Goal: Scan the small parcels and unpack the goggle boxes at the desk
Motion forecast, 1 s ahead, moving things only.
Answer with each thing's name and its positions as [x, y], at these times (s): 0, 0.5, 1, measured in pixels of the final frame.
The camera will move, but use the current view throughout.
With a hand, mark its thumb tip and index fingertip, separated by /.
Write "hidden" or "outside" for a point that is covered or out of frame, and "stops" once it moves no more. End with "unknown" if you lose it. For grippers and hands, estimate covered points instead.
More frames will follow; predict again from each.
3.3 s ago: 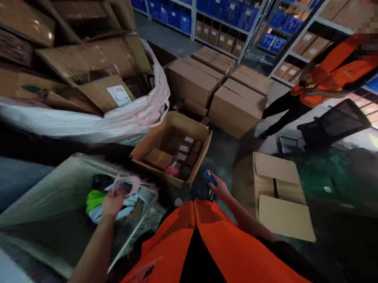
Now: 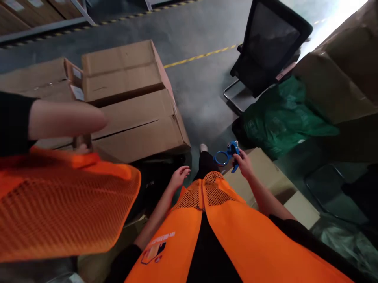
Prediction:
blue tape dispenser: [229, 156] [220, 71] [204, 9]
left hand: [189, 167]/[188, 168] [216, 66]/[216, 78] [203, 5]/[202, 20]
right hand: [233, 154]/[234, 147] [225, 64]/[224, 65] outside/[205, 3]

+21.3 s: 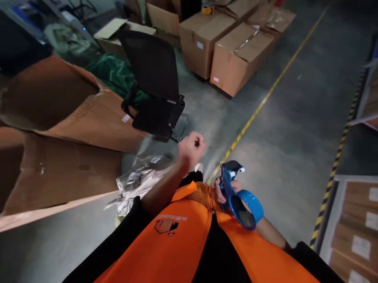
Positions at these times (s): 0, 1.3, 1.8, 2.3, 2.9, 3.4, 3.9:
blue tape dispenser: [237, 197] [221, 18] outside outside outside outside outside
left hand: [203, 144]/[204, 145] [210, 21]/[212, 21] outside outside outside outside outside

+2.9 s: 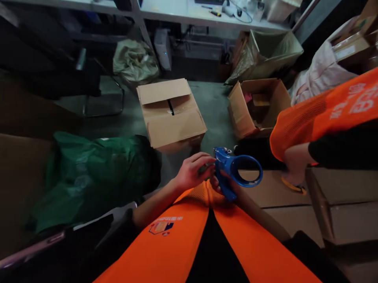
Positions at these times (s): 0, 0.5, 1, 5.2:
blue tape dispenser: [234, 171] [244, 91] [272, 56] [268, 24]
left hand: [213, 165]/[215, 162] [232, 85]/[232, 88] [261, 55]/[258, 57] unknown
right hand: [220, 171]/[213, 175] [233, 90]/[229, 102] [265, 51]/[259, 61] [269, 22]/[267, 29]

